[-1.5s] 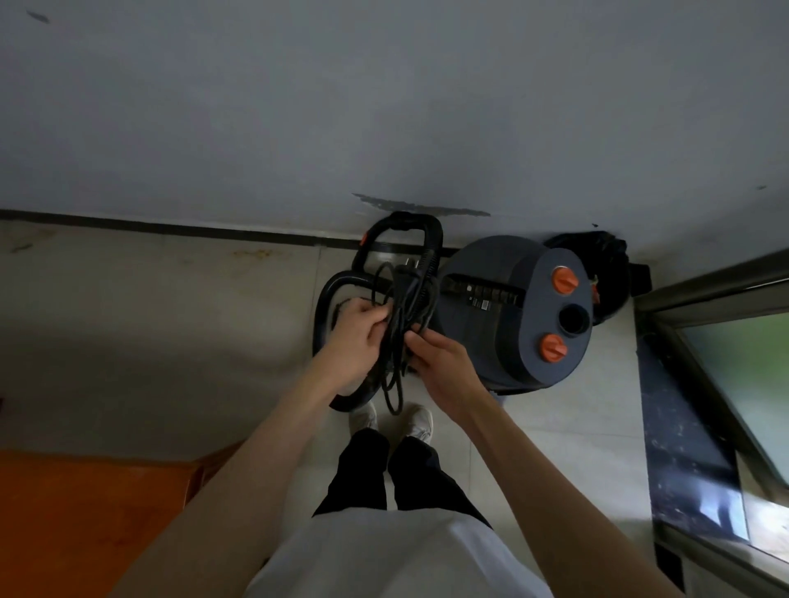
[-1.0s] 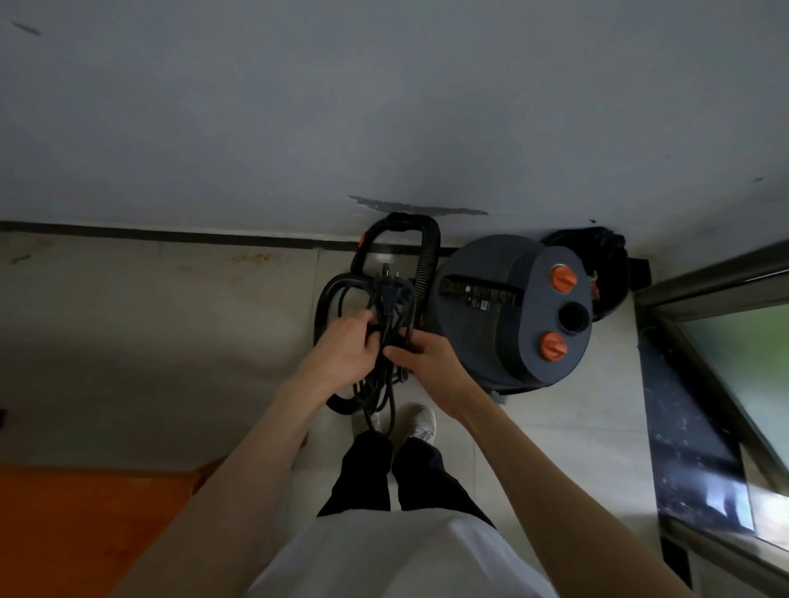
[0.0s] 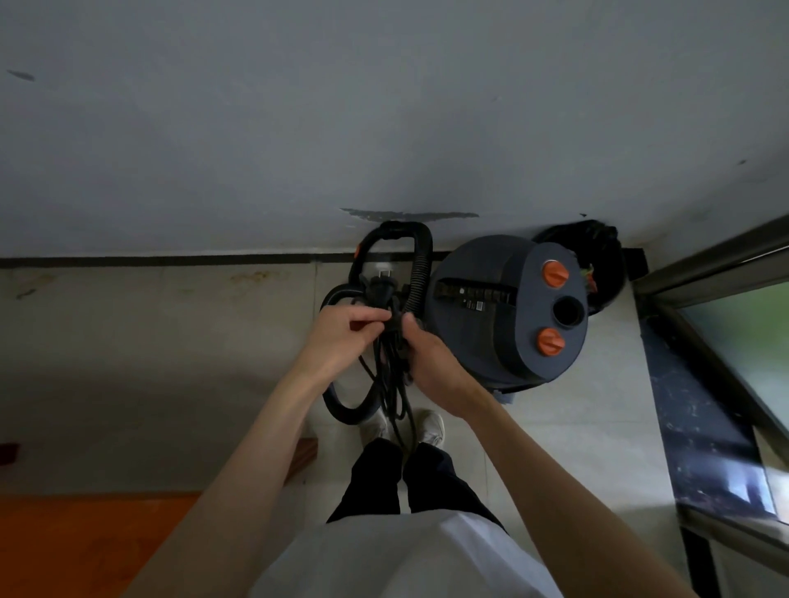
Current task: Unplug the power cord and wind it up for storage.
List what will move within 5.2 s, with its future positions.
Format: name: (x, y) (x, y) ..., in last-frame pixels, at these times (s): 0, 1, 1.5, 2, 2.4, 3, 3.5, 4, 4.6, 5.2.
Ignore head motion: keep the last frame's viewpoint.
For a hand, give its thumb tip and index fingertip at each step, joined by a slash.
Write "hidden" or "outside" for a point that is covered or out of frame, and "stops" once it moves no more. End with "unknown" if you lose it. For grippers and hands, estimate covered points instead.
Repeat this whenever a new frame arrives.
black coiled power cord: (390, 345) (387, 340) (383, 343) (386, 357) (388, 357) (381, 377) (388, 384) (400, 390) (387, 377) (449, 349)
left hand: (381, 320)/(395, 308) (393, 313)/(394, 312) (393, 321)/(394, 320) (383, 339)/(382, 344) (370, 334)/(372, 354) (368, 355)/(354, 375) (391, 329)/(394, 346) (388, 358)/(403, 354) (385, 348)/(389, 340) (465, 319)/(464, 303)
right hand: (398, 318)/(368, 330) (397, 320)/(399, 342) (395, 326)/(382, 342) (389, 340)/(381, 345) (374, 346)/(375, 342) (373, 340)/(381, 330) (382, 353)/(376, 335) (390, 369)/(386, 348) (381, 380)/(397, 344) (462, 331)/(466, 301)

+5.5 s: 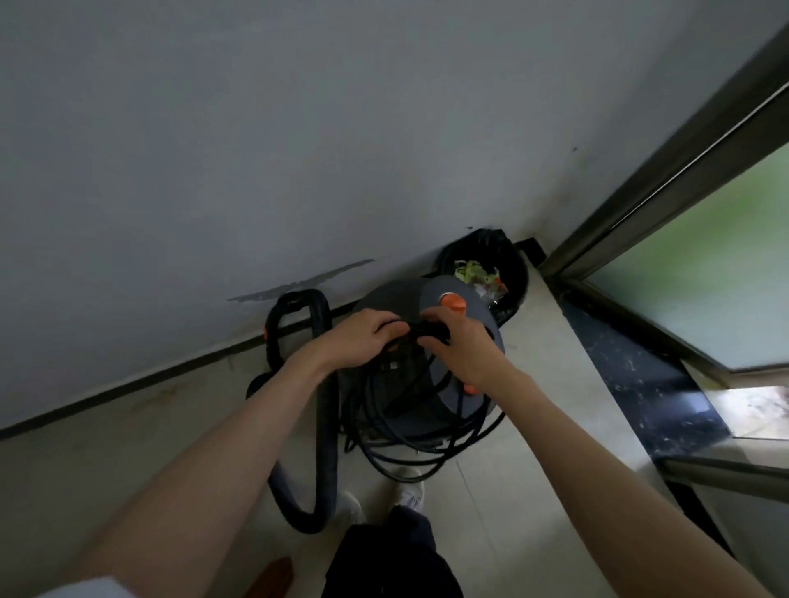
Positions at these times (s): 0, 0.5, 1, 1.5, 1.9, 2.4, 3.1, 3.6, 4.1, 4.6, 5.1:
black coiled power cord: (413, 401) (400, 375) (409, 377) (480, 410) (583, 477) outside outside outside outside outside outside
gray vacuum cleaner with orange knobs and black hose: (425, 358) (420, 354) (426, 357) (490, 382) (584, 443) (724, 551) outside outside outside outside outside
left hand: (407, 322)/(404, 340) (395, 311)/(393, 299) (400, 361)/(400, 332) (474, 396)/(475, 363) (581, 469)/(578, 431) (741, 597)/(741, 555) outside outside outside outside outside
right hand: (418, 335)/(418, 308) (420, 362)/(446, 334) (425, 368)/(457, 338) (502, 400)/(527, 374) (613, 476)/(635, 445) outside outside outside outside outside outside

